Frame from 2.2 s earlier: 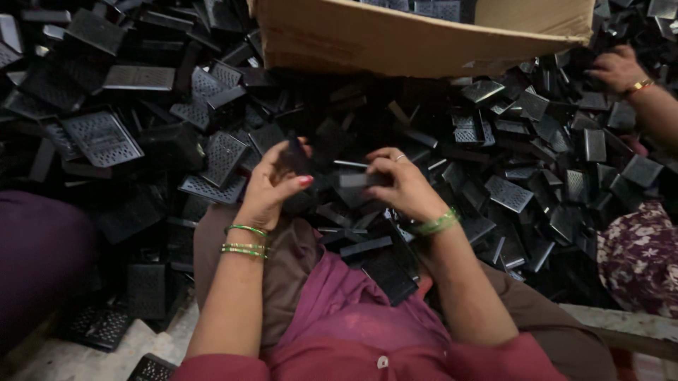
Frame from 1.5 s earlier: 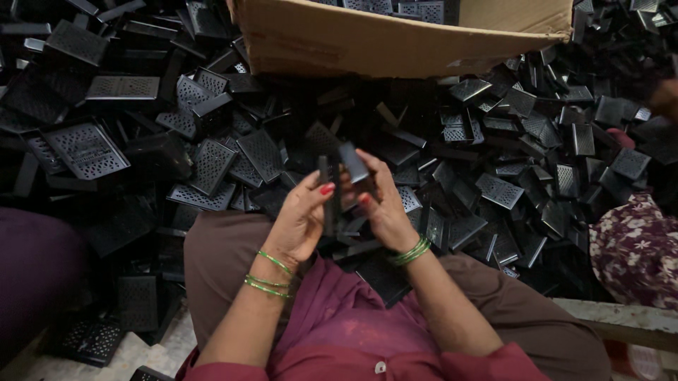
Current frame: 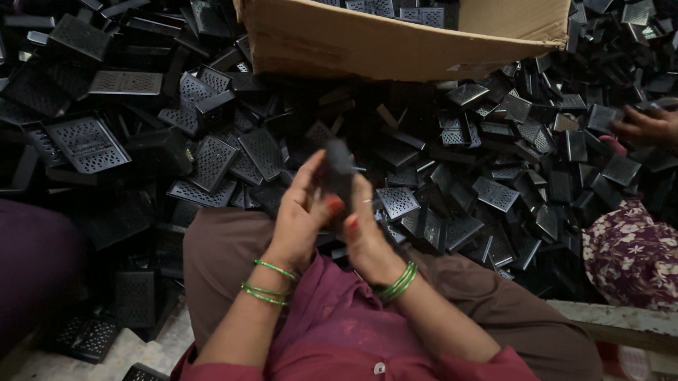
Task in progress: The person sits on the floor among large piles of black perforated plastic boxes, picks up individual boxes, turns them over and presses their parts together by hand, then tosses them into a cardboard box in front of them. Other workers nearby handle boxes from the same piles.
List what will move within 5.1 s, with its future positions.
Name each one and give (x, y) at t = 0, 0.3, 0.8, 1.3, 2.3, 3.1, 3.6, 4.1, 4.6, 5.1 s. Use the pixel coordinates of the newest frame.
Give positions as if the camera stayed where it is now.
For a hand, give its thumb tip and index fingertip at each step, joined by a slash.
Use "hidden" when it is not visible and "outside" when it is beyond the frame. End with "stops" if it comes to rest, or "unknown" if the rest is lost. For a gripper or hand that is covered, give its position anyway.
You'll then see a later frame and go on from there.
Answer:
black perforated box half: (333, 182) (302, 184) (290, 199) hidden hidden hidden hidden hidden hidden hidden
black perforated box half: (342, 178) (315, 178) (296, 189) hidden hidden hidden hidden hidden hidden hidden
black perforated box half: hidden hidden hidden (291, 201) (314, 201) (334, 195) (329, 186) (324, 180) (338, 207) (339, 207)
black perforated box half: hidden hidden hidden hidden (327, 191) (346, 197) (340, 184) (335, 178) (340, 198) (339, 198)
left hand: (329, 197)/(328, 155) (286, 169)/(327, 162) (223, 150)/(261, 168) (306, 214)/(294, 197) (292, 173)/(306, 176) (332, 187)/(323, 163) (316, 184)/(331, 178) (313, 189)/(329, 181) (325, 184)/(332, 176) (320, 185)/(318, 172)
right hand: (338, 220)/(349, 161) (313, 224)/(328, 183) (314, 225)/(325, 194) unknown

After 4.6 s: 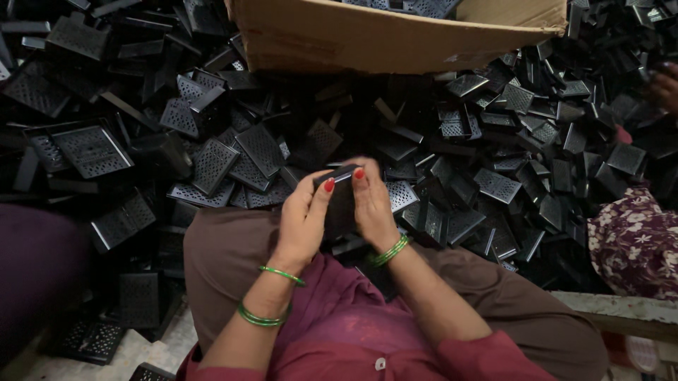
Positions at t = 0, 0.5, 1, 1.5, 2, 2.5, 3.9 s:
black perforated box half: (338, 204) (339, 204) (342, 196) (355, 187) (362, 155) hidden hidden
black perforated box half: (339, 195) (339, 194) (342, 188) (355, 180) (364, 149) hidden hidden
left hand: (324, 181)/(330, 173) (319, 182)/(317, 168) (323, 180)/(327, 170) (345, 191)/(335, 177) (320, 164)/(316, 157) (301, 163)/(270, 148) (318, 178)/(285, 138)
right hand: (358, 172)/(352, 165) (349, 175)/(345, 163) (354, 175)/(350, 159) (374, 163)/(360, 151) (403, 120)/(391, 128) (344, 104)/(362, 88) (369, 194)/(375, 196)

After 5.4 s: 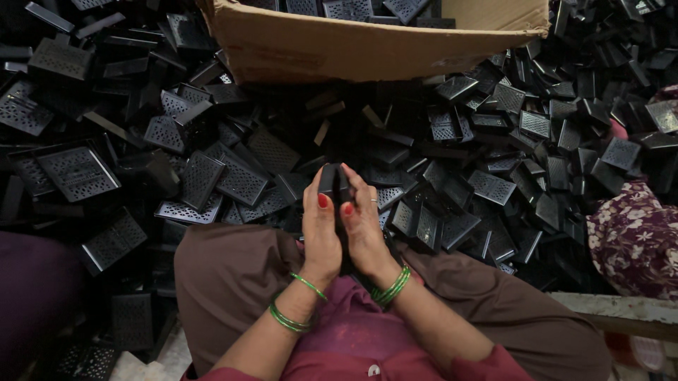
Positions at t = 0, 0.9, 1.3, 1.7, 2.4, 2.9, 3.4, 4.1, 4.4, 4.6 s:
black perforated box half: (327, 186) (345, 215) (328, 191) hidden hidden hidden hidden hidden hidden hidden
black perforated box half: (342, 187) (347, 205) (331, 183) hidden hidden hidden hidden hidden hidden hidden
black perforated box half: hidden hidden hidden hidden (283, 183) (390, 326) (374, 296) (332, 193) (319, 202) (322, 216)
black perforated box half: hidden hidden hidden hidden (384, 162) (376, 170) (417, 187) (331, 239) (333, 253) (361, 198)
left hand: (324, 201)/(327, 168) (333, 193)/(334, 188) (292, 168)/(297, 172) (296, 164)/(265, 131) (274, 171)/(279, 161) (393, 352)/(408, 326) (353, 299)/(390, 287) (325, 191)/(325, 187) (320, 197)/(323, 184) (321, 213)/(323, 180)
right hand: (345, 210)/(347, 167) (362, 188)/(358, 183) (355, 170)/(365, 157) (456, 21)/(508, 0) (375, 175)/(397, 150) (381, 166)/(395, 158) (447, 176)/(403, 171) (322, 269)/(335, 213) (341, 284)/(337, 221) (360, 227)/(363, 182)

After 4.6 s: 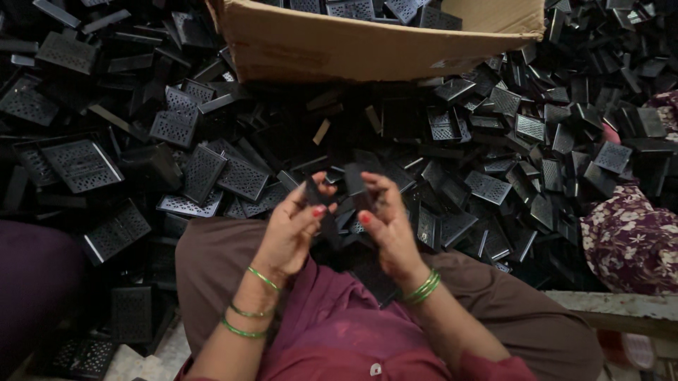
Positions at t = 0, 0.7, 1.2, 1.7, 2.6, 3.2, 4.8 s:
black perforated box half: (321, 212) (335, 200) (340, 206) (345, 215) (345, 220) (340, 220) (355, 189)
black perforated box half: (359, 194) (348, 197) (351, 196) (359, 204) (346, 213) (347, 218) (359, 183)
left hand: (320, 209)/(322, 177) (346, 229)/(334, 178) (359, 228)/(328, 176) (364, 240)/(327, 181) (326, 195)/(332, 189) (322, 195)/(340, 182) (333, 172)/(336, 166)
right hand: (358, 222)/(362, 179) (359, 225)/(358, 181) (371, 225)/(356, 183) (379, 233)/(360, 187) (366, 207)/(349, 195) (359, 202)/(355, 184) (383, 153)/(382, 160)

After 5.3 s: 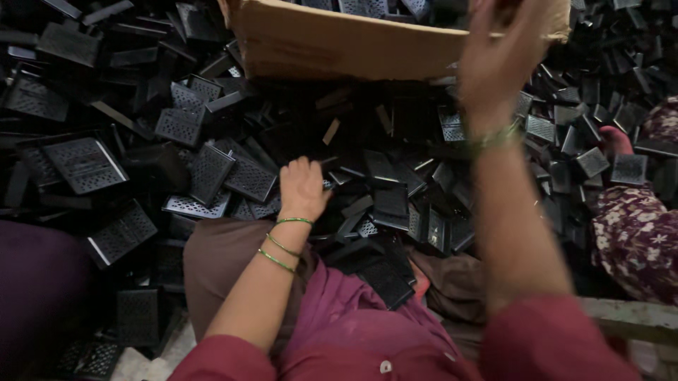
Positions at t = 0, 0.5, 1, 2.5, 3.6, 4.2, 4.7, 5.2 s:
black perforated box half: (314, 169) (310, 166) (316, 191) (340, 204) (347, 192) (352, 196) hidden hidden
black perforated box half: hidden (397, 157) (432, 170) (432, 170) (432, 170) (432, 170) (432, 170) (435, 159)
black perforated box half: hidden hidden (381, 191) (356, 202) (356, 189) (356, 188) hidden hidden
black perforated box half: hidden hidden hidden (397, 198) (397, 198) (397, 198) (396, 195) (378, 191)
left hand: (332, 193)/(318, 172) (318, 176)/(296, 153) (307, 189)/(325, 186) (315, 195)/(346, 185) (349, 217)/(335, 177) (344, 191)/(341, 181) (402, 220)/(385, 191) (374, 201)/(354, 165)
right hand: outside (400, 159)/(395, 146) (396, 199)/(380, 170) (363, 185)/(339, 188) (380, 189)/(357, 165) (382, 168)/(374, 173) (519, 1)/outside (418, 163)/(439, 149)

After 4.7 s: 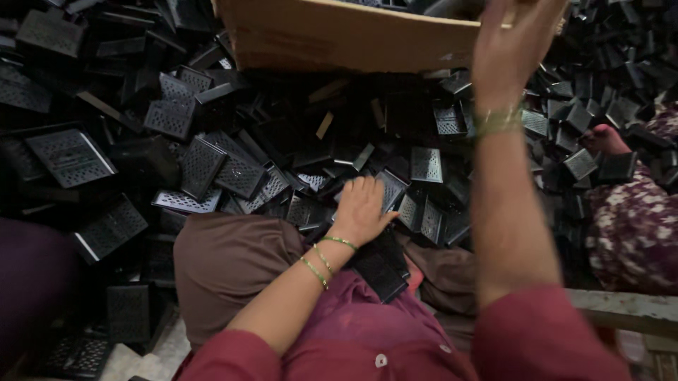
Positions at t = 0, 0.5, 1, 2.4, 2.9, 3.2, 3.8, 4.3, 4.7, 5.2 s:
black perforated box half: (426, 164) (430, 153) (364, 191) (320, 191) (380, 57) hidden hidden hidden hidden hidden
black perforated box half: (390, 189) (372, 186) (346, 191) (317, 199) (377, 63) hidden hidden hidden hidden hidden
black perforated box half: hidden hidden hidden hidden hidden (329, 185) (333, 172) (330, 194) (331, 198) (336, 203)
black perforated box half: hidden hidden hidden hidden hidden hidden (378, 153) (337, 193) (341, 197) (347, 192)
left hand: (396, 215)/(379, 186) (368, 195)/(348, 159) (354, 231)/(342, 183) (313, 183)/(294, 170) (281, 171)/(281, 171) (334, 195)/(324, 179) (314, 161)/(313, 156) (320, 170)/(320, 172) (330, 177)/(336, 174) (329, 177)/(332, 166)
right hand: outside (413, 157)/(433, 144) (368, 218)/(368, 174) (344, 224)/(339, 204) (415, 106)/(425, 87) outside (390, 151)/(388, 138) (350, 178)/(337, 168) (342, 182)/(347, 164) (341, 187)/(357, 164)

